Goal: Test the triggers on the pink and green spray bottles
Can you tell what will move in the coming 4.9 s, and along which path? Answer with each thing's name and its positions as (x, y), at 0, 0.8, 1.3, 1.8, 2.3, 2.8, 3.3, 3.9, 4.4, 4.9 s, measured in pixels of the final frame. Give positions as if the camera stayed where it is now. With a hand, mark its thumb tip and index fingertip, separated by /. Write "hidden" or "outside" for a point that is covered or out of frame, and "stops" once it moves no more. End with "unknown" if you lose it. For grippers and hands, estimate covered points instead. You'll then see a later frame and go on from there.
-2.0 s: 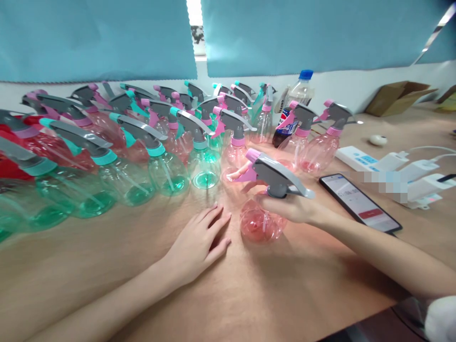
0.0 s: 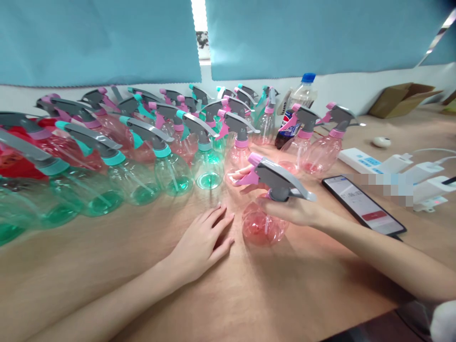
pink spray bottle: (269, 209) (268, 212) (277, 206) (278, 163) (269, 152) (268, 149) (269, 145) stops
pink spray bottle: (302, 143) (302, 143) (302, 143) (302, 143) (302, 143) (302, 143) (302, 143) (297, 144) (308, 176) (267, 205)
left hand: (231, 239)/(233, 216) (232, 241)/(233, 218) (232, 240)/(234, 217) (242, 233)/(243, 215) (258, 227)/(259, 210) (261, 223)/(263, 207) (269, 217)/(269, 203) (276, 211)/(277, 201) (280, 211)/(279, 184) unknown
right hand: (257, 200)/(229, 177) (251, 216)/(256, 197) (267, 216)/(276, 195) (271, 170)/(281, 152) (263, 155)/(271, 141) (263, 152)/(269, 137) (313, 147)/(315, 141) (288, 149)/(297, 139) (297, 186)/(310, 168) (256, 223)/(265, 186)

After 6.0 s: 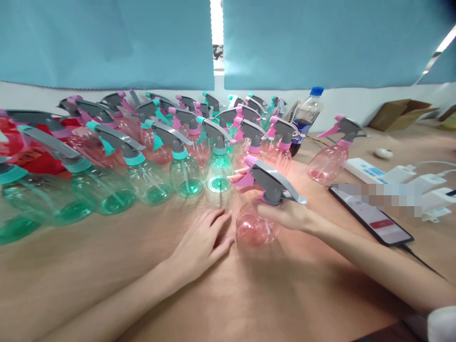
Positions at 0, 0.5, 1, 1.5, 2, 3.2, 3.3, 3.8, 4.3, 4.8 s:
pink spray bottle: (262, 211) (264, 211) (267, 211) (270, 212) (277, 211) (283, 204) stops
left hand: (231, 237)/(232, 216) (231, 236)/(232, 215) (231, 235)/(232, 216) (231, 235)/(232, 217) (239, 229)/(238, 211) (241, 228)/(242, 210) stops
right hand: (256, 205)/(230, 177) (259, 204)/(256, 194) (259, 204)/(233, 174) (258, 205)/(233, 172) (265, 202)/(247, 182) (271, 201)/(250, 183) (272, 201)/(250, 184) (273, 202)/(248, 178) (272, 200)/(254, 190) (272, 200)/(250, 183)

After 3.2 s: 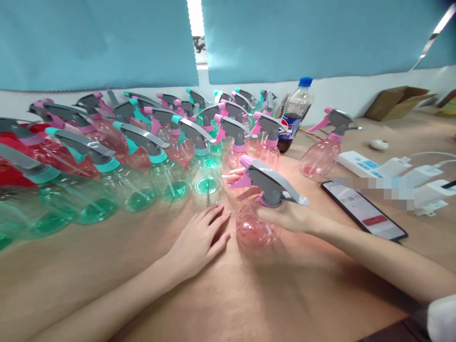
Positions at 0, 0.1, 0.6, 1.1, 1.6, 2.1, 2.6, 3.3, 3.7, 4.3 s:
right hand: (252, 207)/(228, 190) (253, 207)/(228, 190) (254, 209)/(225, 184) (254, 206)/(234, 196) (254, 206)/(229, 189) (257, 206)/(264, 207) (257, 206)/(253, 208) (247, 203)/(228, 184) (248, 202)/(231, 179) (250, 202)/(233, 188)

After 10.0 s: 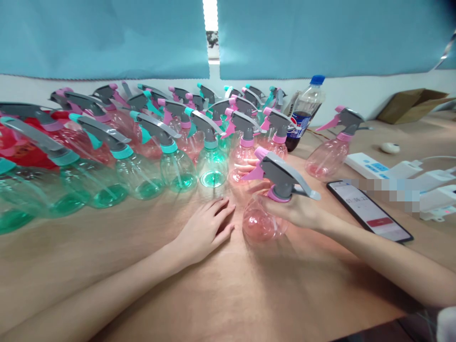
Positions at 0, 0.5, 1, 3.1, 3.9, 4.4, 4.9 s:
right hand: (255, 197)/(247, 197) (256, 197)/(241, 183) (255, 197)/(241, 181) unknown

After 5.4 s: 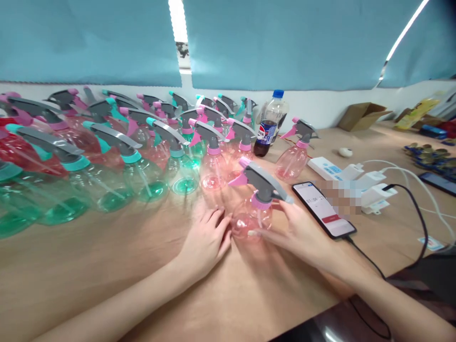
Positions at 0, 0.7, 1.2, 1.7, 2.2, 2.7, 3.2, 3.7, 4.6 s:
pink spray bottle: (256, 213) (275, 163) (270, 155) stops
pink spray bottle: (296, 157) (296, 157) (296, 157) (296, 157) (295, 155) (312, 153) (268, 201) (222, 222) (221, 223)
left hand: (229, 231)/(230, 223) (254, 220)/(256, 209) (255, 219)/(257, 207) (256, 221)/(258, 210) (260, 221)/(264, 210) (258, 218)/(264, 209) (264, 230)/(255, 185) (228, 247)/(217, 199) (221, 258)/(214, 207)
right hand: (252, 231)/(258, 203) (270, 173)/(275, 160) (265, 163)/(268, 152) (286, 163)/(290, 151) (287, 168)/(291, 150) (297, 165)/(309, 149) (265, 222)/(269, 188) (220, 245)/(218, 205) (200, 219)/(186, 198)

